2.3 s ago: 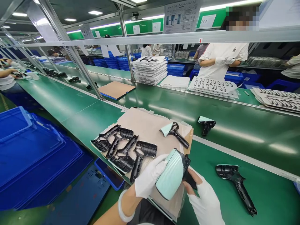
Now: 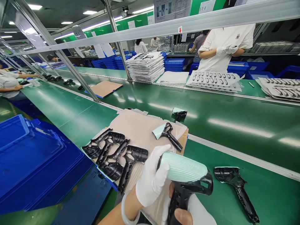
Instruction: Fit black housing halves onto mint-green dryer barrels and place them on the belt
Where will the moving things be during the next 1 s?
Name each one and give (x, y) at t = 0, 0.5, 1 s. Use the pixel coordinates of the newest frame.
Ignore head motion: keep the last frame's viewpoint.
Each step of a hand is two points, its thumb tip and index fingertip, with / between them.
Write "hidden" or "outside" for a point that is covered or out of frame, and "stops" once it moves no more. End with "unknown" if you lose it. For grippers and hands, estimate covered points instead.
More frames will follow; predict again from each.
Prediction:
black housing half: (183, 178) (187, 188) (191, 196)
mint-green dryer barrel half: (187, 167) (194, 179) (200, 189)
left hand: (168, 163)/(169, 147) (194, 213)/(174, 150) (201, 219)/(181, 154)

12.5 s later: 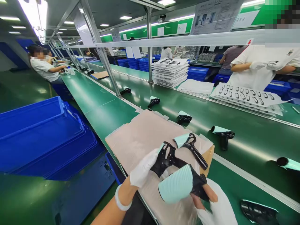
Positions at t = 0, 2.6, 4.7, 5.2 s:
black housing half: (165, 160) (181, 190) (208, 223) (206, 214)
mint-green dryer barrel half: (182, 184) (193, 192) (218, 216) (220, 212)
left hand: (159, 154)/(167, 148) outside/(194, 170) outside/(191, 167) outside/(197, 168)
right hand: (195, 191)/(195, 176) (204, 202)/(184, 206) unknown

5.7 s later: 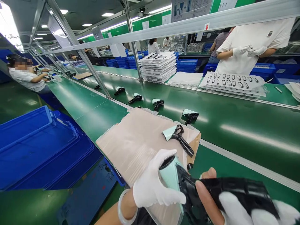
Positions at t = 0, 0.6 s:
black housing half: (180, 186) (196, 145)
mint-green dryer barrel half: (187, 180) (197, 139)
left hand: (189, 205)/(175, 151) (165, 142)/(170, 144)
right hand: (194, 183)/(191, 183) (212, 136)/(208, 133)

